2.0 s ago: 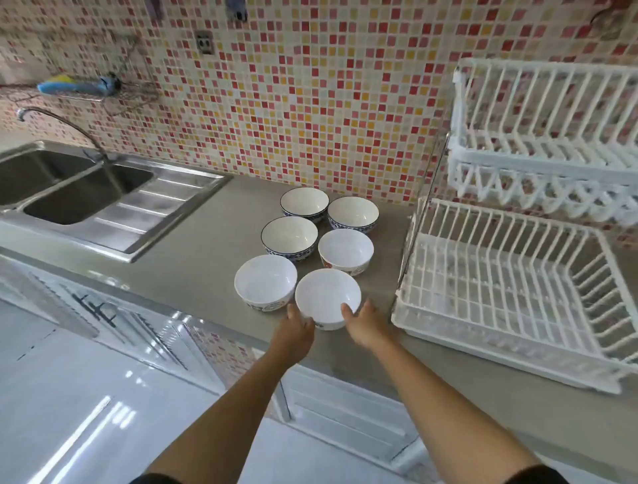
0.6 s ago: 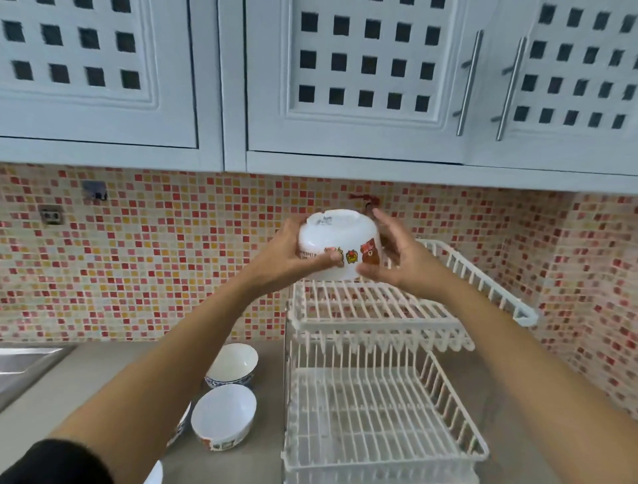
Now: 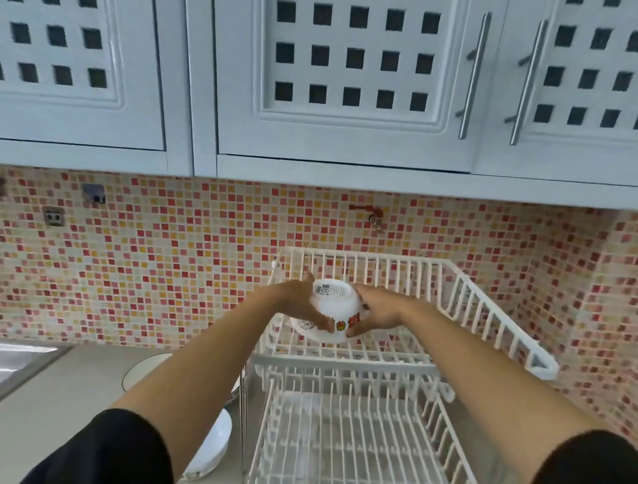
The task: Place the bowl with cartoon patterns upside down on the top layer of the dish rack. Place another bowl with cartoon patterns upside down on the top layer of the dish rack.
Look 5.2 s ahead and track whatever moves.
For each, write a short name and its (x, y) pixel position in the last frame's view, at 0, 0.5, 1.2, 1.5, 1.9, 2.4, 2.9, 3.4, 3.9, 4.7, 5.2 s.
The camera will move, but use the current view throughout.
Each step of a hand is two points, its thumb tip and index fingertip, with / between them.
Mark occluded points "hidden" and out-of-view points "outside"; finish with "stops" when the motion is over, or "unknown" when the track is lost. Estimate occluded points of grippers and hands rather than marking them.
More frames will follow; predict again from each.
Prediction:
white cartoon-patterned bowl: outside outside outside outside outside (92, 297) (294, 222) (333, 273) (333, 294) (356, 290) (356, 290)
white cartoon-patterned bowl: (209, 444) (209, 444) (209, 444) (209, 444) (209, 444) (209, 444) (209, 444) (209, 444) (209, 444) (209, 444) (198, 437)
left hand: (332, 328)/(314, 279) (327, 294)/(314, 251) (78, 403)/(67, 383) outside outside (85, 320)/(47, 269) (270, 222)/(273, 186) (332, 297)/(319, 263) (334, 313)/(322, 277) (172, 301)/(169, 281) (145, 451)/(144, 447)
right hand: (342, 337)/(343, 292) (339, 316)/(350, 265) (107, 421)/(143, 381) outside outside (112, 309)/(129, 260) (309, 251)/(320, 195) (339, 307)/(347, 240) (340, 325)/(346, 264) (178, 299)/(205, 264) (204, 433)/(229, 427)

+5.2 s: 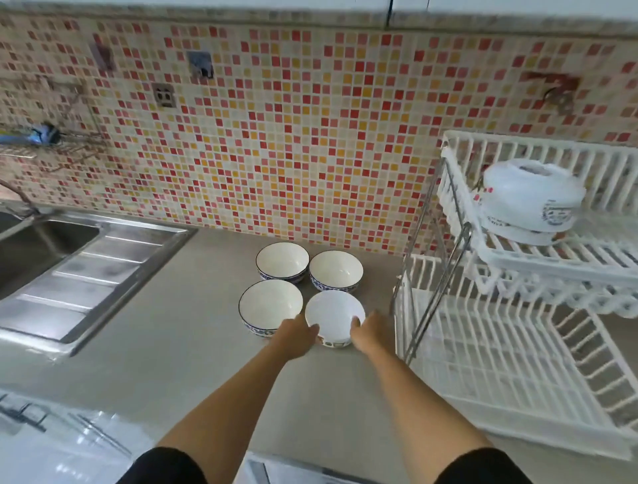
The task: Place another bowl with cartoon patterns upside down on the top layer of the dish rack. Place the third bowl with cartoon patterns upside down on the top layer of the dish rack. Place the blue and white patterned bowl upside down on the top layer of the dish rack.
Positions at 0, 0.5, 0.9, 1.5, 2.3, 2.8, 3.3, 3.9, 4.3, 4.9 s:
white cartoon-patterned bowl: (335, 317) (334, 325) (336, 331) (447, 160) (543, 200) (537, 209) stops
left hand: (312, 324)/(304, 321) (319, 334)/(305, 329) (312, 348)/(301, 326) (393, 226)/(396, 171) (576, 251)/(536, 144) (563, 255)/(537, 158) (512, 180)/(477, 118) (270, 305)/(247, 277) (257, 306)/(233, 296) (236, 317)/(234, 305)
right hand: (356, 316)/(372, 314) (356, 332)/(361, 319) (358, 323)/(368, 330) (545, 173)/(524, 142) (578, 258)/(613, 145) (576, 262)/(598, 159) (574, 174)/(594, 102) (313, 294)/(329, 267) (290, 295)/(311, 286) (302, 307)/(301, 299)

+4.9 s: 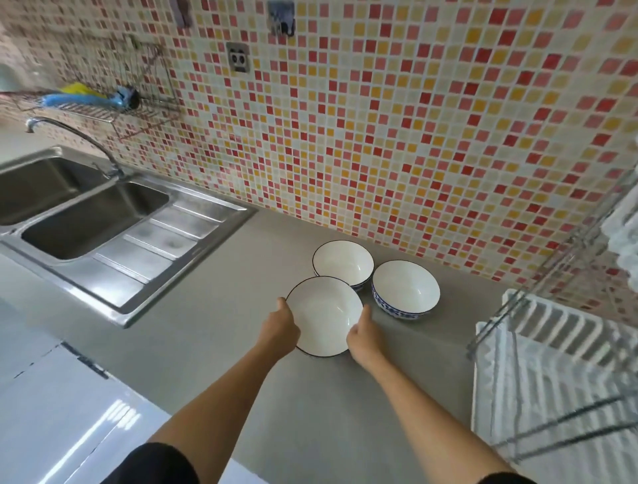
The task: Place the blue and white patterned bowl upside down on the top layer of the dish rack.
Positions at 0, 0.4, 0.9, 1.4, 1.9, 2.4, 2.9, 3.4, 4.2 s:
blue and white floral bowl: (324, 316) (326, 341) hidden hidden hidden outside outside outside outside
left hand: (280, 326)/(281, 308) (261, 257)/(266, 207) unknown
right hand: (360, 328)/(360, 316) (391, 300)/(407, 257) unknown

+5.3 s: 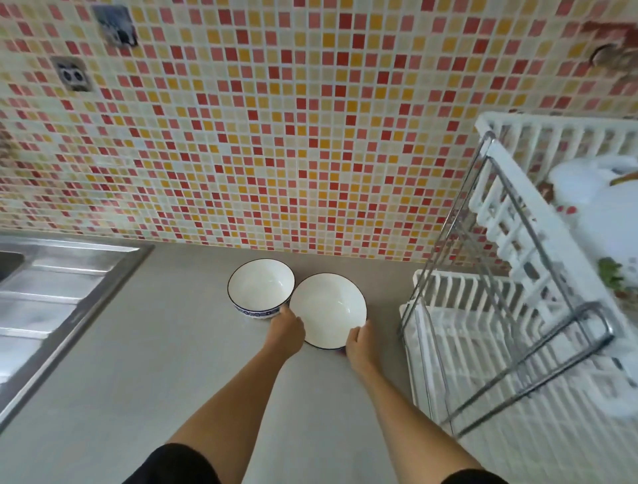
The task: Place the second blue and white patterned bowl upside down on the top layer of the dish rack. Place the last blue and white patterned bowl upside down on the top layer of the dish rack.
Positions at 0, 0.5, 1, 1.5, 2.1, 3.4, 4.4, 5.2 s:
blue and white floral bowl: (328, 310) (288, 326) (561, 97) outside outside (629, 204) stops
left hand: (294, 318)/(286, 309) (205, 372)/(208, 321) unknown
right hand: (358, 332)/(354, 329) (362, 348)/(352, 335) unknown

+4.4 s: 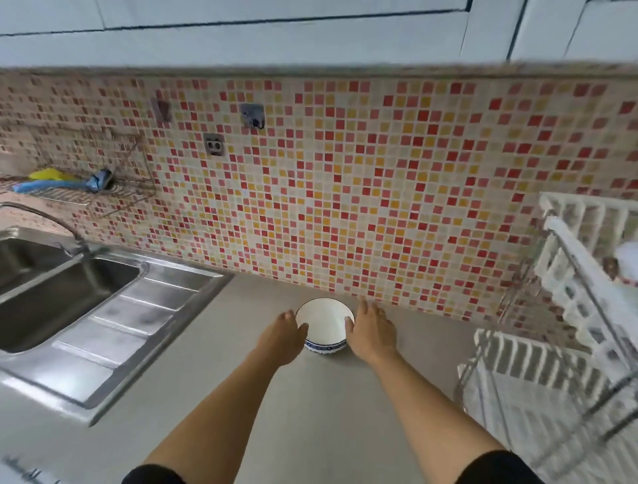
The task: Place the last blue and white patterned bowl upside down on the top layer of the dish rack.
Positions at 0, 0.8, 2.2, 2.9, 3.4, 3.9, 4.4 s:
blue and white patterned bowl: (325, 324) (326, 332) outside outside outside outside outside
left hand: (306, 320)/(292, 310) (304, 338)/(287, 316) outside outside outside outside outside
right hand: (347, 314)/(363, 298) (351, 336)/(356, 327) unknown

